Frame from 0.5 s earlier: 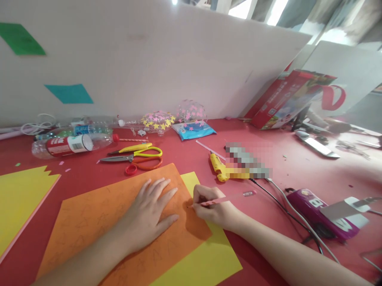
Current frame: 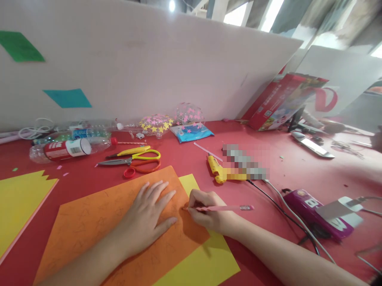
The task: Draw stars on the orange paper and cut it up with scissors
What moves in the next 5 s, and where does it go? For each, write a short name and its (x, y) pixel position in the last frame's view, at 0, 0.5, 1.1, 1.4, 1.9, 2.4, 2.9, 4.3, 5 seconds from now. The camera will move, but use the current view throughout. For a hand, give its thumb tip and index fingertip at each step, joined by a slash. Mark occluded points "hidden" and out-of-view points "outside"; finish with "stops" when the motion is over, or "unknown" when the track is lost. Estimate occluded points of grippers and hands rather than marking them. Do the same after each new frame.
orange paper sheet: (121, 234) (121, 234) (121, 234) (121, 234) (121, 234) (121, 234) (121, 234) (117, 248) (107, 243)
pink pen: (220, 208) (224, 207) (224, 213) (225, 217) (223, 212) (223, 209) (216, 221) (208, 226) (219, 217)
left hand: (175, 217)/(174, 193) (175, 216)/(174, 194) (175, 217)/(174, 194) (176, 217)/(173, 193) (176, 218)/(174, 194) (173, 217)/(172, 193) (153, 192)/(148, 180) (154, 191)/(156, 180) (167, 210)/(167, 187)
right hand: (195, 213)/(196, 213) (199, 210)/(202, 208) (201, 215)/(201, 213) (199, 218)/(200, 217) (196, 216)/(198, 216) (193, 210)/(193, 210) (189, 204)/(183, 203) (182, 216)/(174, 214) (194, 225)/(189, 222)

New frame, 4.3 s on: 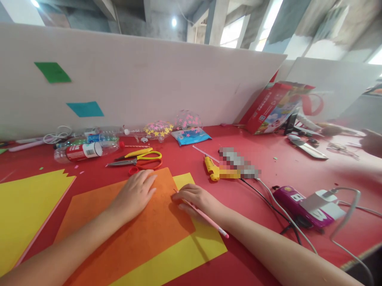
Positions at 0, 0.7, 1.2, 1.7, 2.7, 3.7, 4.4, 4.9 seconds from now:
orange paper sheet: (127, 227) (118, 223) stops
pink pen: (202, 214) (211, 206) (209, 205) (209, 204) (212, 206) (213, 208) (212, 213) (215, 206)
left hand: (157, 185)/(158, 177) (168, 202)/(168, 184) (169, 210)/(169, 186) stops
right hand: (179, 205)/(173, 204) (190, 213)/(185, 210) (188, 216)/(189, 216) (187, 214)/(189, 213) (190, 213)/(191, 211) (192, 217)/(191, 215) (190, 217)/(189, 217) (192, 213)/(195, 211)

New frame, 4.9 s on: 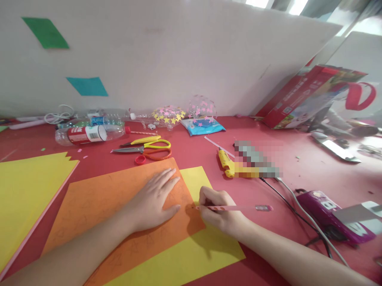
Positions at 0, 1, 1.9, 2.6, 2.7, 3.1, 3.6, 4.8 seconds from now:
orange paper sheet: (123, 218) (123, 218) (123, 218) (123, 218) (123, 218) (123, 221) (125, 227) (90, 148)
pink pen: (233, 207) (234, 224) (231, 207) (210, 206) (207, 206) (206, 206) (196, 193) (191, 221)
left hand: (179, 205)/(180, 179) (178, 205)/(178, 178) (179, 204)/(178, 178) (177, 199)/(179, 199) (177, 200)/(178, 201) (147, 221)/(146, 189) (143, 221)/(146, 189) (79, 187)/(73, 177)
right hand: (205, 211)/(209, 210) (203, 222)/(207, 223) (200, 210)/(204, 212) (199, 195)/(191, 189) (198, 196)/(190, 191) (193, 196)/(191, 188) (188, 191)/(189, 183) (173, 216)/(171, 205)

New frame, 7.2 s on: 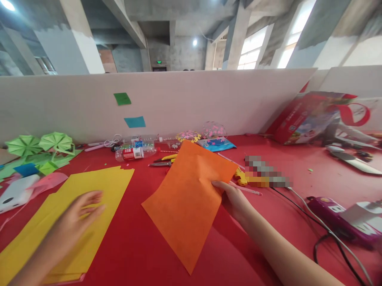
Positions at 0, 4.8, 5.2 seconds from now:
orange paper sheet: (189, 195) (158, 185) (186, 197)
red and yellow scissors: (164, 164) (201, 164) (228, 161)
left hand: (120, 204)/(116, 190) (159, 181)/(160, 182) (169, 190)/(168, 183)
right hand: (212, 183)/(209, 178) (204, 181)/(201, 180) (217, 166)/(222, 175)

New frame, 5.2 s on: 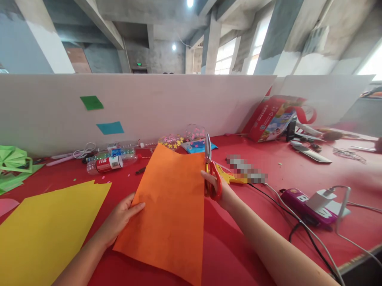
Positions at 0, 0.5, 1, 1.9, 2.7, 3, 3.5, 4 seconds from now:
orange paper sheet: (169, 208) (164, 216) (169, 214) (169, 184) (167, 178) (158, 176) (129, 168) (118, 163)
red and yellow scissors: (209, 165) (212, 167) (213, 165) (224, 167) (218, 168) (213, 169) (202, 205) (191, 200)
left hand: (150, 203)/(150, 194) (142, 209)/(148, 200) (145, 208)/(150, 203) (139, 216)/(147, 199) (152, 198)/(154, 196) (146, 196)/(145, 193) (120, 192)/(114, 190) (111, 194)/(106, 194)
right hand: (199, 171)/(205, 180) (200, 176)/(206, 177) (200, 174)/(208, 175) (203, 173)/(206, 172) (198, 177)/(204, 176) (199, 174)/(204, 179) (194, 219)/(206, 219) (183, 211)/(199, 212)

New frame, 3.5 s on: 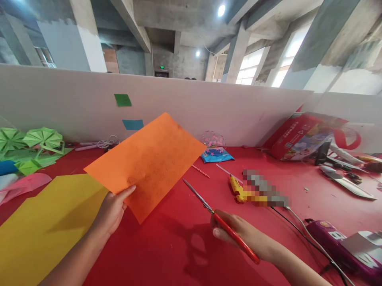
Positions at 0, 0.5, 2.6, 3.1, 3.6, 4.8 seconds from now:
orange paper sheet: (148, 165) (139, 159) (152, 165) (153, 167) (161, 170) (165, 177)
red and yellow scissors: (217, 217) (205, 209) (209, 211) stops
left hand: (138, 187)/(132, 183) (130, 187)/(126, 186) (138, 194)/(138, 199) (139, 196)/(136, 203) (144, 196)/(138, 207) (148, 199)/(145, 193)
right hand: (209, 230)/(220, 233) (196, 218)/(212, 223) (199, 215)/(210, 229) stops

